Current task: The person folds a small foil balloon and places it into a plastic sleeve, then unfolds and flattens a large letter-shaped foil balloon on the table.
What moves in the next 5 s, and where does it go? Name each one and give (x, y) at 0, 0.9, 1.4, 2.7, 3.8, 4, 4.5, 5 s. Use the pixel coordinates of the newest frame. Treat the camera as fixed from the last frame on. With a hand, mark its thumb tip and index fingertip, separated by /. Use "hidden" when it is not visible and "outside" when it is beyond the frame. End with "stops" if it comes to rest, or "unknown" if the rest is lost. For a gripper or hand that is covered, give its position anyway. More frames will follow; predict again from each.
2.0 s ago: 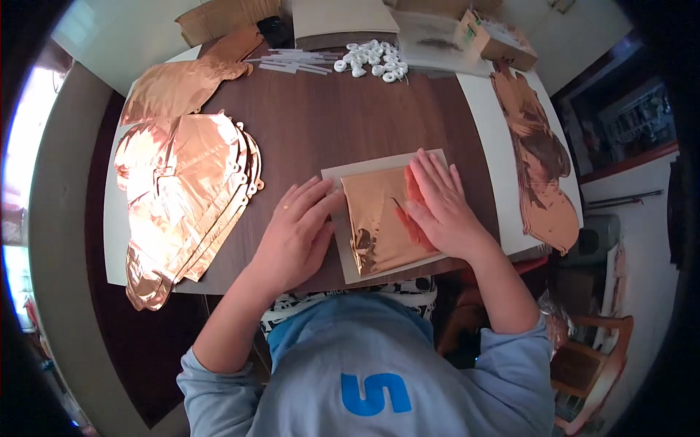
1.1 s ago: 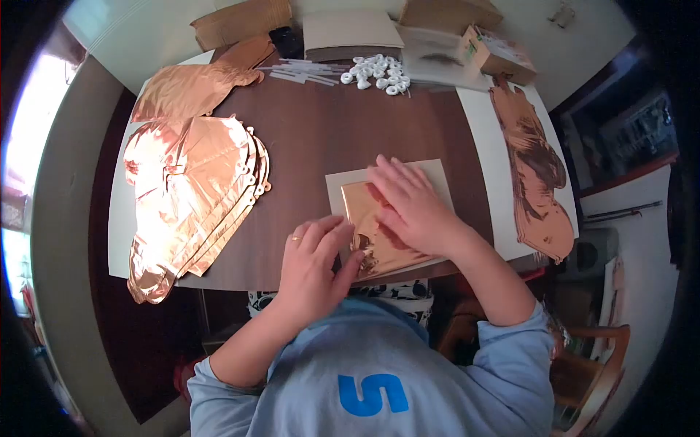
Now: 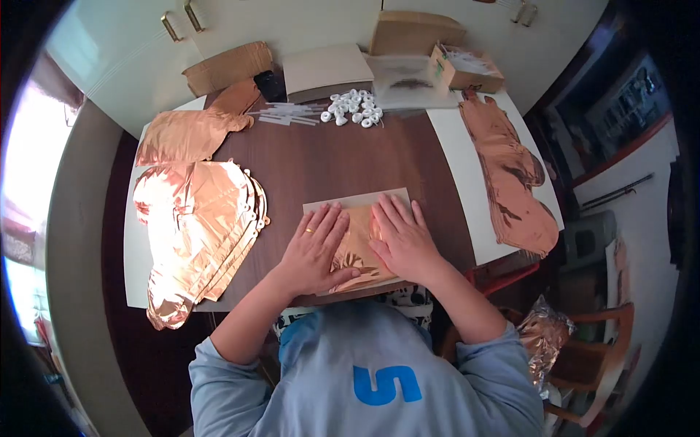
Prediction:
folded rose-gold foil balloon with backing card: (361, 245) (360, 244) (381, 286) (368, 248) (379, 238) (382, 237) (366, 220) (356, 221)
left hand: (357, 272)/(344, 214) (355, 271)/(342, 214) (350, 250)/(345, 218) (229, 344)/(225, 340) (271, 348)/(272, 349) (278, 339)/(280, 340) (286, 328)/(287, 330) (277, 329)/(285, 321)
right hand: (374, 242)/(378, 206) (412, 247)/(423, 245) (393, 311)/(388, 308) (403, 269)/(395, 263) (424, 266)/(417, 261) (423, 264)/(414, 256) (396, 240)/(391, 236) (406, 227)/(408, 220)

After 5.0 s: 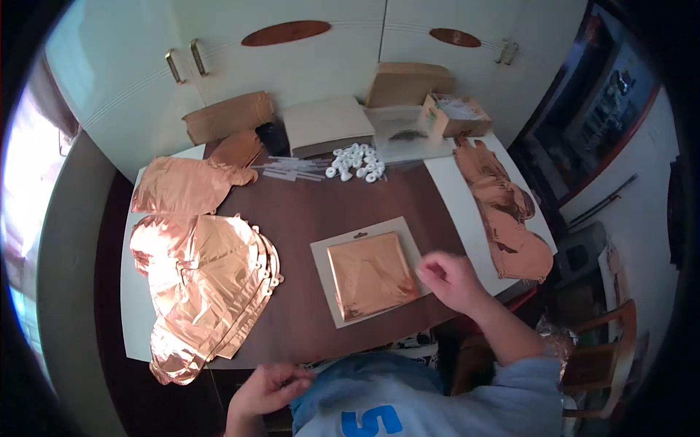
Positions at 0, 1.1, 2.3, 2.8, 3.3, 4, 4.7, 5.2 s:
folded rose-gold foil balloon with backing card: (371, 274) (381, 278) (375, 284) (384, 306) (396, 311) (434, 346) (401, 322) (398, 321)
clear plastic sleeve with printed warning: hidden (402, 137) (347, 211) (332, 228) (345, 231) (354, 252) (360, 261) (362, 254)
left hand: (301, 383)/(307, 374) (357, 285)/(339, 245) (307, 217)/(308, 192) (314, 239)/(314, 234) (345, 272)/(342, 271) (351, 286)/(350, 285) (370, 307)/(373, 295) (378, 317)/(390, 304)
right hand: (420, 275)/(420, 269) (414, 122)/(415, 126) (381, 224)/(392, 221) (384, 289)/(379, 264) (423, 336)/(407, 333) (453, 350)/(451, 330) (415, 331)/(409, 328) (408, 332)/(404, 322)

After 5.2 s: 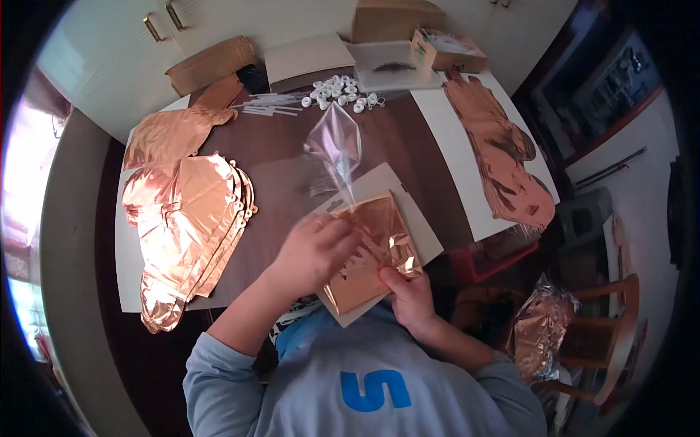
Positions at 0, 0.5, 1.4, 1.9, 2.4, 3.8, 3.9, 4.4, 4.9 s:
folded rose-gold foil balloon with backing card: (366, 250) (363, 245) (337, 308) (336, 317) (338, 256) (340, 196) (337, 197) (331, 204) (327, 208)
clear plastic sleeve with printed warning: (328, 175) (321, 175) (339, 246) (342, 299) (343, 252) (346, 201) (344, 202) (341, 212) (340, 211)
small white ribbon coil: hidden hidden hidden hidden hidden hidden hidden (375, 138) (341, 247)
left hand: (348, 246)/(359, 231) (332, 247)/(341, 220) (308, 304)/(296, 259) (294, 341)/(310, 331) (307, 298)/(282, 267) (320, 242)/(321, 218) (319, 247)/(321, 222) (315, 255)/(318, 229) (315, 253)/(317, 226)
right hand: (385, 268)/(381, 256) (381, 269)/(377, 265) (437, 261)/(403, 265) (407, 302)/(404, 316) (390, 302)/(407, 250) (395, 137)/(394, 136) (382, 119)/(384, 118) (379, 140)/(381, 137) (354, 262)/(350, 254)

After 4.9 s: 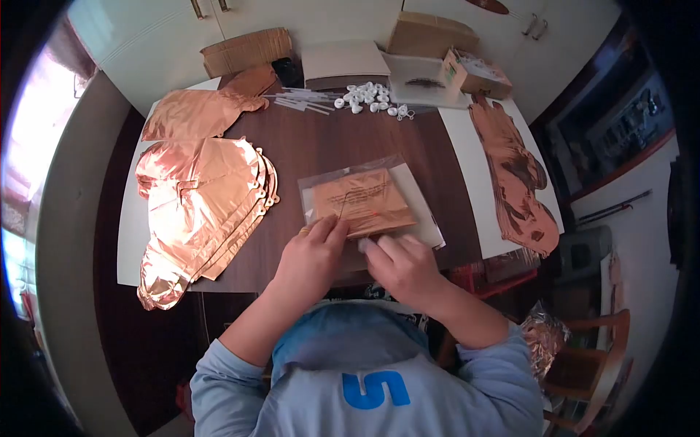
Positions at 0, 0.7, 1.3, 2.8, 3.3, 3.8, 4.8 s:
folded rose-gold foil balloon with backing card: (361, 204) (360, 218) (363, 226) (362, 230) (358, 225) (361, 218) (360, 216)
clear plastic sleeve with printed warning: (366, 211) (363, 222) (365, 227) (364, 230) (361, 225) stops
left hand: (336, 249)/(342, 222) (345, 278)/(337, 240) (336, 277)/(332, 250) (321, 283)/(324, 244) (326, 284)/(336, 248) (329, 269)/(334, 256) (331, 272)/(335, 255)
right hand: (373, 262)/(371, 254) (400, 282)/(396, 237) (406, 268)/(407, 258) (375, 298)/(359, 270) (385, 281)/(379, 261) (364, 294)/(361, 275) (343, 291)/(348, 270)

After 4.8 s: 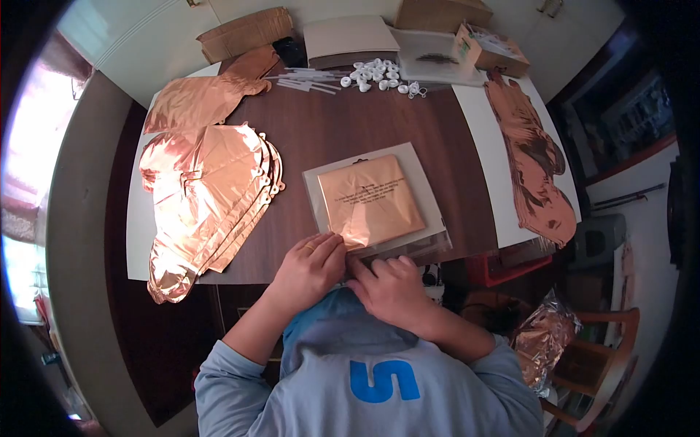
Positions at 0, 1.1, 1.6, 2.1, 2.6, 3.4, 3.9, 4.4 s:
left hand: (339, 263)/(343, 246) (343, 262)/(345, 248) (346, 262)/(348, 242) (340, 261)/(343, 244) (343, 256)/(344, 238) (338, 248)/(342, 230) (351, 259)/(353, 229) (354, 280)/(367, 238)
right hand: (353, 283)/(357, 260) (369, 281)/(364, 261) (361, 258)/(376, 248) (400, 276)/(405, 253) (390, 268)/(385, 247) (377, 253)/(377, 243) (401, 243)/(399, 213) (409, 281)/(393, 244)

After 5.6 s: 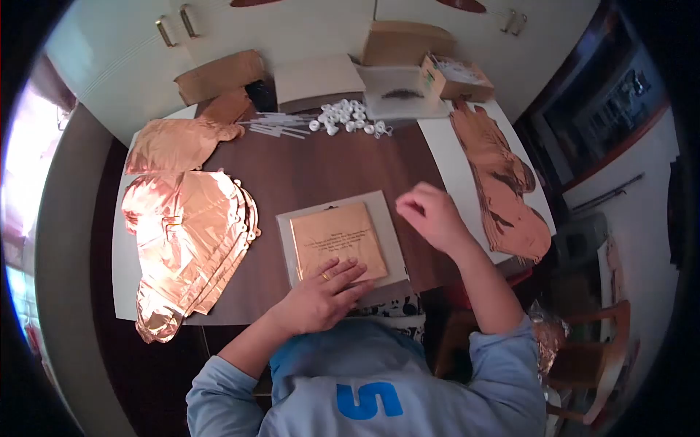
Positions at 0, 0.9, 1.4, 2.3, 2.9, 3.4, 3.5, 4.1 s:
folded rose-gold foil balloon with backing card: (338, 245) (326, 245) (336, 254) (331, 248) (334, 255) stops
translucent plastic straw: hidden (395, 253) (405, 270) hidden hidden hidden hidden hidden
left hand: (349, 306)/(368, 283) (342, 295)/(349, 280) (351, 300)/(361, 288) (360, 305)/(372, 285) (368, 320)/(386, 296) (366, 320)/(384, 299) (366, 320)/(384, 298) (372, 327)/(381, 297)
right hand: (401, 211)/(402, 207) (405, 257)/(407, 252) (410, 286)/(419, 281) (405, 290)/(407, 282) (410, 299)/(410, 291) (408, 315)/(413, 307) (410, 302)/(413, 297) (395, 326)/(400, 321)

